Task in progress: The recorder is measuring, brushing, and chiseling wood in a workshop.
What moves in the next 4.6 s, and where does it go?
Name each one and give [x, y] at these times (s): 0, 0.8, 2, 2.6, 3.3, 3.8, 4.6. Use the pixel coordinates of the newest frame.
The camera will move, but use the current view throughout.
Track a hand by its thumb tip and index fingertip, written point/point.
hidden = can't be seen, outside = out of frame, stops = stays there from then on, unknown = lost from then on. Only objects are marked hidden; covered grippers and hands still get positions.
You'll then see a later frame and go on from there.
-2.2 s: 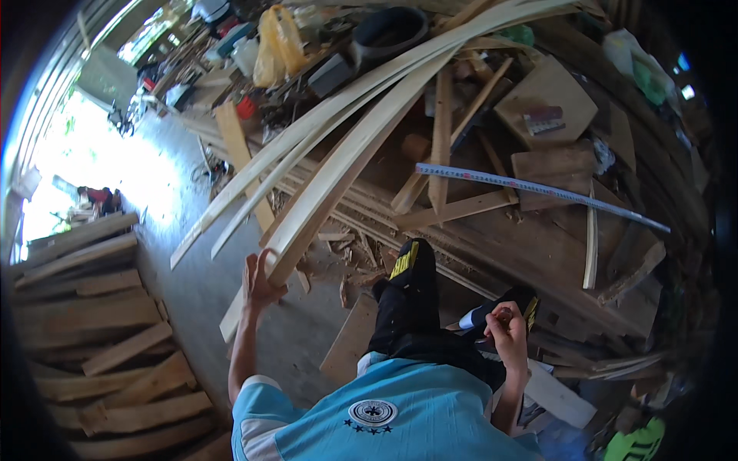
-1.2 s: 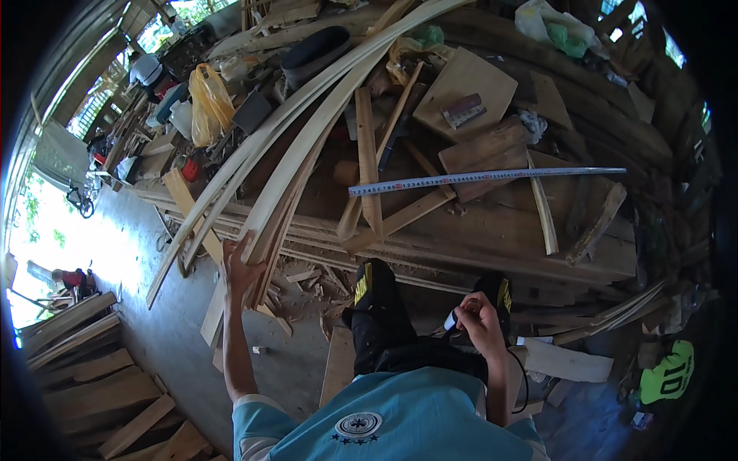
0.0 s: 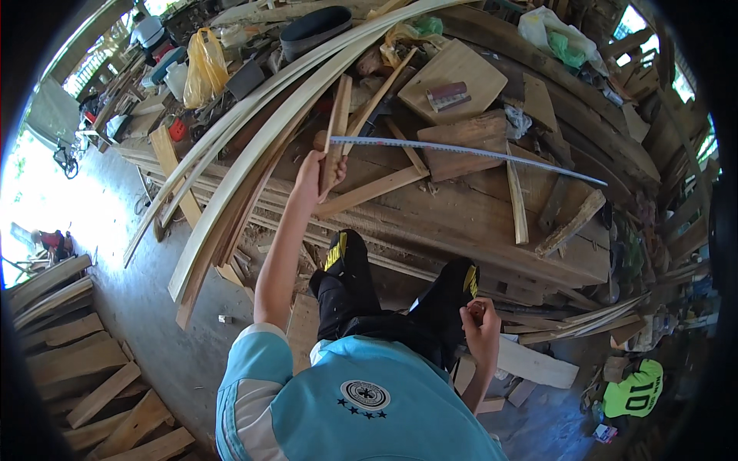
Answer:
short brown wooden slat: [337, 130] [330, 144] [467, 205] [471, 199] [484, 210] [457, 187] [439, 183]
flexible measuring tape strip: [475, 151] [475, 151] [475, 151] [475, 151] [475, 151] [475, 151] [490, 171]
small wooden-handled brush: [476, 311] [590, 291] [591, 234] stops
left hand: [329, 148]/[342, 152] [313, 227]/[305, 214] [412, 233]/[417, 209] [422, 225]/[423, 203] [436, 218]/[440, 199] [412, 199]/[412, 180] [404, 203]/[393, 179]
right hand: [465, 310]/[473, 309] [596, 329]/[588, 323] [546, 240]/[559, 238] [543, 236]/[558, 231] [548, 275]/[574, 259] stops

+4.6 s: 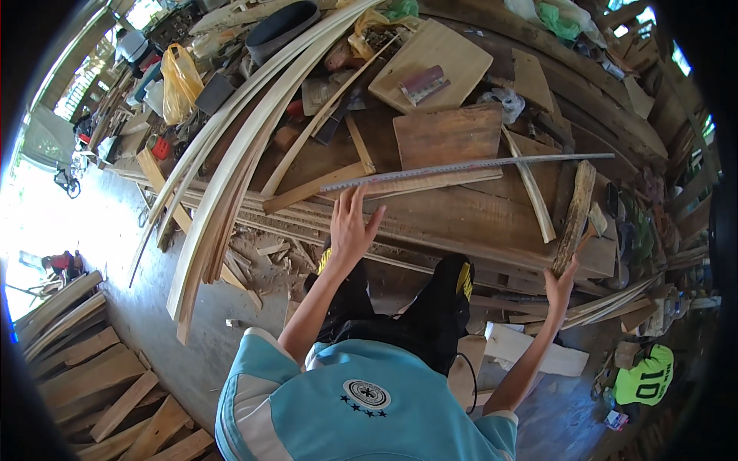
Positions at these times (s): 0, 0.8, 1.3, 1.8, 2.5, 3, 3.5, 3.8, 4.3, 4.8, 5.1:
short brown wooden slat: [427, 183] [427, 183] [427, 183] [427, 183] [427, 183] [427, 183] [425, 179] [417, 191] [408, 232] [392, 244] [395, 231]
flexible measuring tape strip: [473, 165] [467, 27] [399, 23] [345, 25] [337, 18] [321, 64] stops
dark metal try square: [565, 184] [565, 184] [565, 184] [565, 184] [565, 184] [565, 184] [565, 184] [564, 173] [570, 189] [489, 257] [485, 253]
left hand: [379, 208]/[365, 184] [360, 54]/[359, 56] [277, 83]/[275, 77] [255, 93]/[252, 89] [280, 72]/[279, 71] [317, 103]/[314, 87] [353, 204]/[347, 178] [343, 224]/[341, 203] [348, 262]/[343, 237] [323, 259]/[318, 235] [325, 242]/[319, 220]
right hand: [549, 270]/[575, 252] [547, 274]/[574, 258] [545, 274]/[573, 260] [545, 275]/[572, 262] [543, 271]/[570, 258] [545, 269]/[572, 256] [553, 200]/[563, 186] [553, 197]/[568, 193] [538, 241]/[542, 242] [471, 316]/[485, 310] [477, 313]/[491, 300]

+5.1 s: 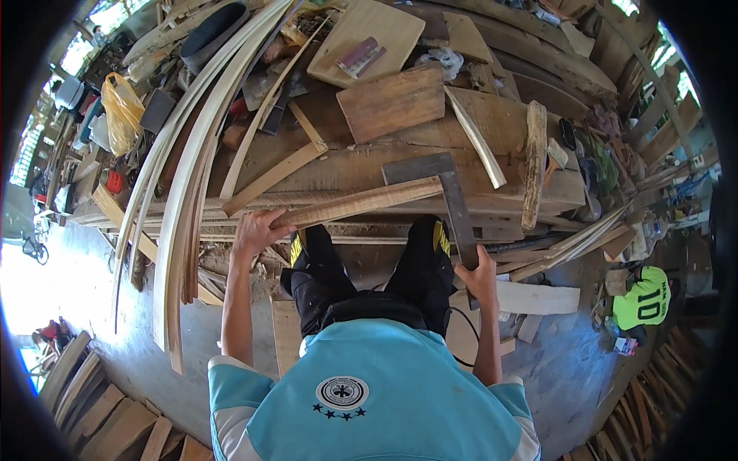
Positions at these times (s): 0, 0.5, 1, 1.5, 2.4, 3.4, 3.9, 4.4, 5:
short brown wooden slat: [360, 203] [365, 199] [390, 209] [398, 225] [396, 230] [382, 163] stops
flexible measuring tape strip: [256, 52] [256, 52] [256, 52] [256, 52] [256, 52] [256, 52] [276, 22] [277, 13] [342, 77]
dark metal try square: [454, 202] [462, 200] [451, 185] [436, 194] [436, 194] [507, 148] [506, 155] stops
left hand: [293, 230]/[282, 210] [305, 232]/[292, 216] [361, 279]/[356, 274] [368, 299]/[367, 289] [376, 305]/[367, 285] [239, 122]/[235, 119] [230, 121]/[226, 112] [248, 108]/[242, 105] [358, 286]/[350, 280]
right hand: [461, 265]/[472, 249] [465, 257]/[476, 243] [444, 221]/[441, 233] [420, 230]/[421, 236] [421, 234]/[419, 244] [499, 175]/[508, 179] [503, 206]/[521, 199] [497, 233]/[510, 222] [373, 202]/[366, 192]

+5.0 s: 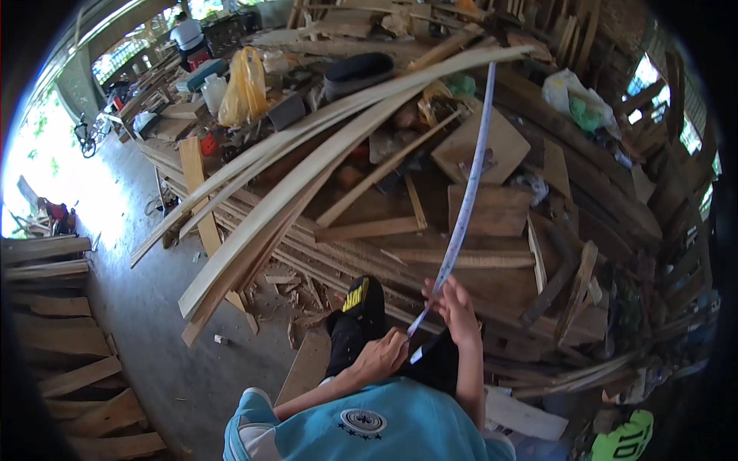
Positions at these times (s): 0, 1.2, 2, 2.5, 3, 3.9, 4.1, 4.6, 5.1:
short brown wooden slat: [464, 258] [464, 258] [422, 273] [420, 288] [425, 267] [412, 259] [408, 259] [411, 255] [413, 254]
flexible measuring tape strip: [474, 179] [550, 337] [524, 330] [514, 313] [516, 296] [496, 276] [489, 271] [488, 260] [492, 257]
left hand: [406, 347]/[403, 340] [404, 325]/[402, 317] [335, 270]/[341, 267] [321, 278]/[332, 269] [329, 247]/[336, 246] [326, 247]/[333, 245] [330, 243]/[338, 246] [338, 252]/[338, 256] [342, 253]/[347, 256]
right hand: [450, 284]/[443, 273] [537, 336]/[534, 332] [532, 331]/[531, 324] [529, 313]/[529, 298] [510, 291]/[510, 285] [489, 274]/[491, 270] [483, 268]/[484, 268] [480, 256]/[480, 257] [482, 254]/[482, 254]

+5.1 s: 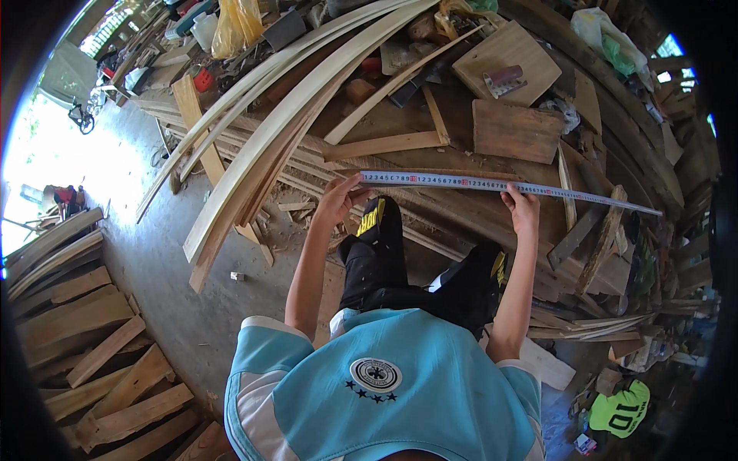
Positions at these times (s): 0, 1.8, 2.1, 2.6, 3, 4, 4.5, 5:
short brown wooden slat: [436, 176] [443, 184] [443, 180] [448, 185] [445, 186] [450, 188] [452, 189] [452, 196]
flexible measuring tape strip: [525, 188] [555, 206] [548, 210] [535, 216] [542, 216] [541, 216] [540, 215] [623, 239]
left hand: [357, 175]/[363, 178] [355, 180]/[361, 174] [359, 171]/[368, 168] [362, 177]/[369, 179] [352, 183]/[360, 179] [359, 188]/[360, 181] [361, 189]/[361, 181] [366, 189]/[371, 183]
right hand: [510, 184]/[510, 184] [537, 198]/[539, 202] [544, 206]/[546, 207] [542, 206]/[546, 208] [533, 200]/[536, 202] [533, 207]/[533, 208] [535, 207]/[536, 211] [664, 269]/[668, 260]

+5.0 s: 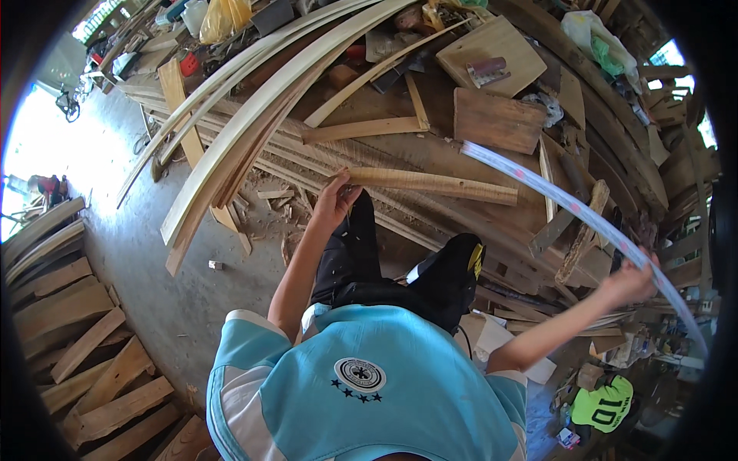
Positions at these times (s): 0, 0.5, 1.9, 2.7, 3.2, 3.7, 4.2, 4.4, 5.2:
short brown wooden slat: [430, 182] [453, 181] [474, 172] stops
flexible measuring tape strip: [605, 228] hidden [577, 84] stops
red plastic blade case: [355, 52] [355, 52] [355, 52] [359, 62] [361, 67] [362, 60] [377, 69] [403, 89] [484, 185]
thin tapered wooden stick: [375, 73] [375, 73] [375, 73] [375, 73] [387, 80] [395, 75] [397, 76] [407, 70] [407, 70]
left hand: [344, 174]/[349, 169] [376, 174]/[376, 171] [441, 175]/[434, 192] [352, 58]/[352, 56] [362, 61]/[353, 55] [357, 53]/[363, 62] [358, 74]/[371, 64] [381, 89]/[398, 86] [480, 200]/[468, 174]
right hand: [648, 260]/[652, 252] [696, 257]/[704, 238] [483, 197]/[488, 173] [472, 190]/[485, 174] [471, 193]/[483, 176] [473, 191]/[486, 175] [471, 192]/[484, 175] [473, 191]/[487, 175] [474, 181]/[480, 172]

